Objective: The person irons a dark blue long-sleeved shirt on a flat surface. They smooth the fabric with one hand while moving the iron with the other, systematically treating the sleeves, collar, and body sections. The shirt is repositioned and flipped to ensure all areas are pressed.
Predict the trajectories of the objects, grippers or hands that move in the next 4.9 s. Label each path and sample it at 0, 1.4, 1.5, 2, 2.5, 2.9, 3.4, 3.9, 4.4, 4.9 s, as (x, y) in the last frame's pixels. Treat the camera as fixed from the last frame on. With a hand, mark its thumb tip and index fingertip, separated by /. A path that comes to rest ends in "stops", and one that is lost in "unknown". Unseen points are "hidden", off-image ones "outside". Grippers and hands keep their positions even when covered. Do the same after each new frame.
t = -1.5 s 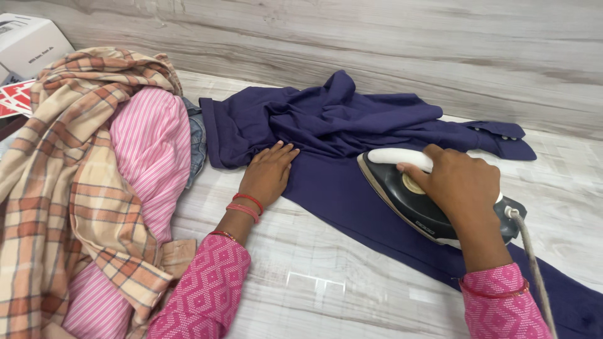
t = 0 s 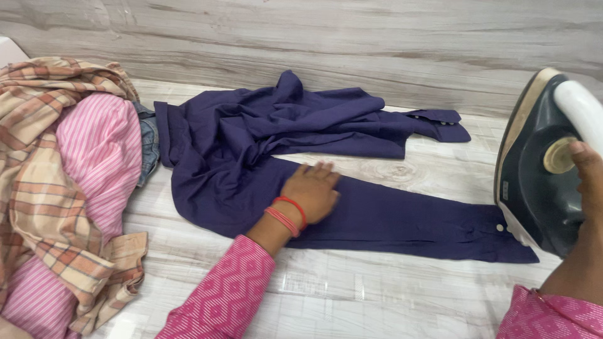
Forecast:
dark blue long-sleeved shirt: (292, 137) (260, 137) (258, 134) (258, 124) (272, 131) (278, 153) (314, 189) (337, 207) (351, 243) (366, 255)
black iron with white handle: (551, 165) (519, 193) stops
left hand: (335, 196)/(335, 173) (275, 252)/(279, 252) (228, 242)/(232, 243) (263, 210)/(264, 200) (275, 165)/(279, 156) (318, 208)/(323, 201) (341, 332)/(334, 332) (323, 202)/(321, 170) (347, 173)/(349, 173) (383, 225)/(370, 214)
right hand: (573, 150)/(579, 148) (487, 135)/(496, 133) (399, 143)/(405, 138) (345, 176)/(355, 156) (366, 167)/(371, 156) (403, 168)/(398, 156) (478, 185)/(491, 172) (407, 204)/(413, 195) (405, 176)/(413, 168) (424, 183)/(439, 172)

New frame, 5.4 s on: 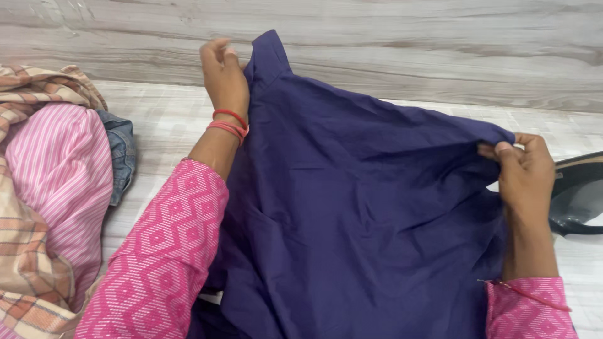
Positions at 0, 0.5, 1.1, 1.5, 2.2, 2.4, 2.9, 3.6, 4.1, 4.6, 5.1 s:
dark blue long-sleeved shirt: (358, 212) (342, 221) (317, 202) (305, 200) (298, 173) (297, 172) (288, 212) (341, 201) (319, 205) (271, 178) (271, 178)
black iron with white handle: (579, 195) (579, 195) (579, 195) (579, 195) (579, 195) (579, 195) (579, 195) outside (524, 200) (397, 213) (376, 231)
left hand: (228, 49)/(228, 39) (306, 165)/(296, 139) (223, 186)/(212, 160) (253, 159)/(246, 132) (252, 187)/(254, 155) (290, 210)/(289, 186) (266, 295)/(270, 291) (494, 259)/(479, 223) (397, 200)/(393, 177) (346, 217)/(339, 184) (314, 177)/(312, 153)
right hand: (499, 144)/(507, 136) (380, 182)/(387, 166) (364, 163)/(378, 140) (353, 183)/(365, 160) (404, 185)/(417, 160) (420, 182)/(440, 161) (467, 175)/(472, 169) outside (513, 165)/(541, 129) (392, 181)/(400, 152) (374, 219)/(364, 187)

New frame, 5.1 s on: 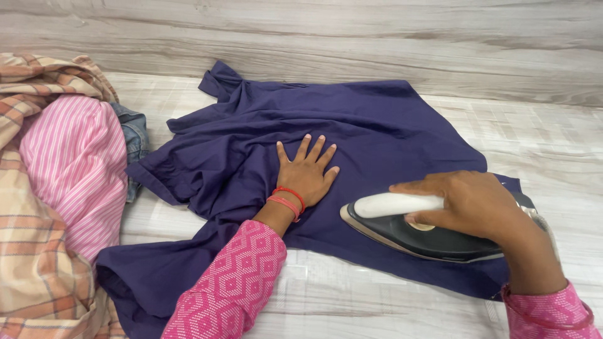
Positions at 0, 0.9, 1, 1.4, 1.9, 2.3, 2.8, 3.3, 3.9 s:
dark blue long-sleeved shirt: (330, 174) (330, 174) (330, 174) (330, 174) (378, 185) (355, 206) (365, 179) (340, 182) (340, 182)
black iron with white handle: (429, 226) (482, 201) (477, 198) (470, 237) (490, 213) (495, 203) (462, 170) (440, 200) (405, 234)
left hand: (335, 170)/(332, 145) (327, 165)/(327, 141) (328, 165)/(326, 141) (323, 170)/(321, 145) (351, 195)/(354, 165) (460, 304)/(460, 262) (380, 201)/(367, 167) (328, 166)/(321, 140) (310, 155)/(306, 131)
right hand: (405, 214)/(393, 180) (464, 176)/(474, 154) (461, 172)/(475, 151) (476, 228)/(473, 201) (496, 204)/(505, 183) (500, 181)/(511, 146) (470, 140)/(482, 118) (448, 190)/(441, 163) (420, 232)/(397, 199)

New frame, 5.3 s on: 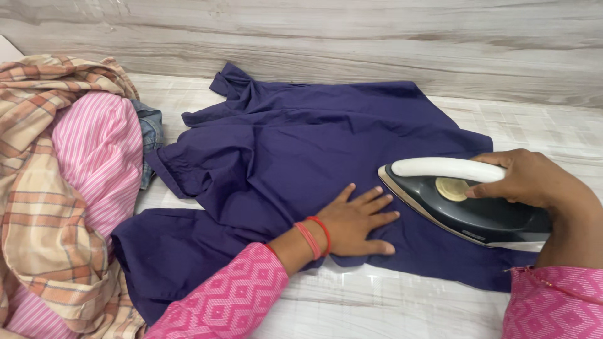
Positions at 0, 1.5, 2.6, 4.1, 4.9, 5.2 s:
dark blue long-sleeved shirt: (325, 169) (363, 184) (365, 183) (396, 140) (392, 211) (392, 211)
black iron with white handle: (459, 200) (395, 144) (399, 148) (407, 191) (397, 170) (407, 175)
left hand: (390, 246)/(392, 209) outside/(343, 326) (268, 161)/(264, 143) (325, 156)/(332, 135) (289, 168)/(301, 149) (285, 165)/(296, 144)
right hand: (468, 199)/(468, 176) (391, 117)/(404, 93) (395, 121)/(407, 98) (406, 177)/(404, 150) (386, 150)/(409, 141) (397, 151)/(423, 145)

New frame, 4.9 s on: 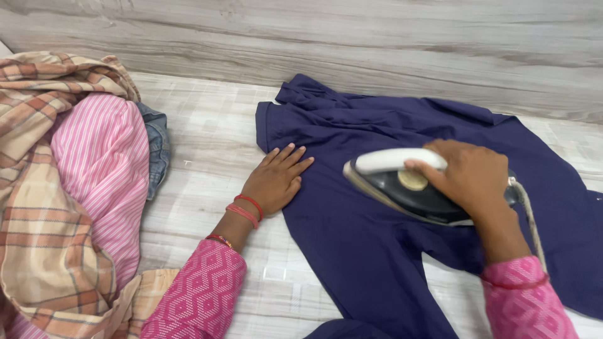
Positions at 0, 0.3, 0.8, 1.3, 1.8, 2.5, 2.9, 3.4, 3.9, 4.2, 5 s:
dark blue long-sleeved shirt: (410, 231) (410, 231) (419, 166) (393, 209) (408, 144) (379, 175) (379, 175) (379, 175) (362, 211) (401, 156) (389, 199)
black iron with white handle: (417, 188) (426, 193) (438, 213) (457, 205) (399, 208) (329, 200) (357, 246) (373, 251) (412, 205) (424, 226) (444, 263)
left hand: (301, 182)/(313, 161) (296, 178)/(307, 156) (398, 336)/(416, 287) (375, 264)/(364, 239) (305, 170)/(305, 166) (270, 166)/(270, 144) (273, 164)/(272, 148) (263, 164)/(267, 144) (304, 167)/(298, 145) (392, 187)/(372, 156) (330, 188)/(324, 157)
right hand: (407, 167)/(430, 157) (418, 169)/(443, 162) (438, 201)/(446, 183) (453, 180)/(473, 179) (389, 181)/(398, 153) (317, 167)/(317, 145) (348, 220)/(340, 192) (364, 222)/(360, 196) (409, 171)/(412, 149) (419, 188)/(424, 164) (445, 239)/(437, 210)

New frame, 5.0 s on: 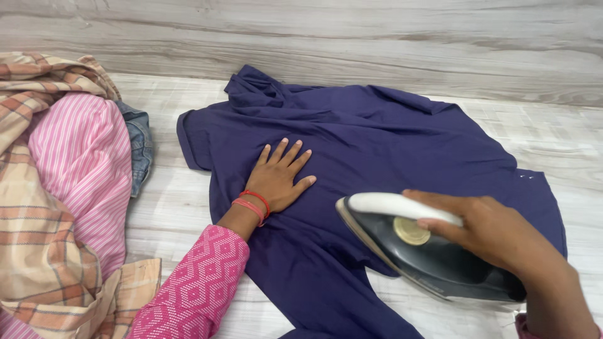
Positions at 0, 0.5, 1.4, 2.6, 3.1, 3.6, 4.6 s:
dark blue long-sleeved shirt: (358, 179) (399, 185) (397, 181) (375, 221) (374, 233) (365, 216) (340, 220)
black iron with white handle: (424, 245) (471, 201) (588, 176) outside (584, 184) stops
left hand: (314, 179)/(308, 149) (378, 183)/(375, 157) (432, 254)/(426, 209) (425, 300)/(427, 251) (312, 141)/(306, 122) (285, 120)/(272, 129) (278, 192)/(261, 164)
right hand: (422, 221)/(415, 195) (470, 172)/(480, 151) outside (593, 144)/outside (403, 182)/(407, 163) (403, 177)/(409, 158) (413, 155)/(423, 137)

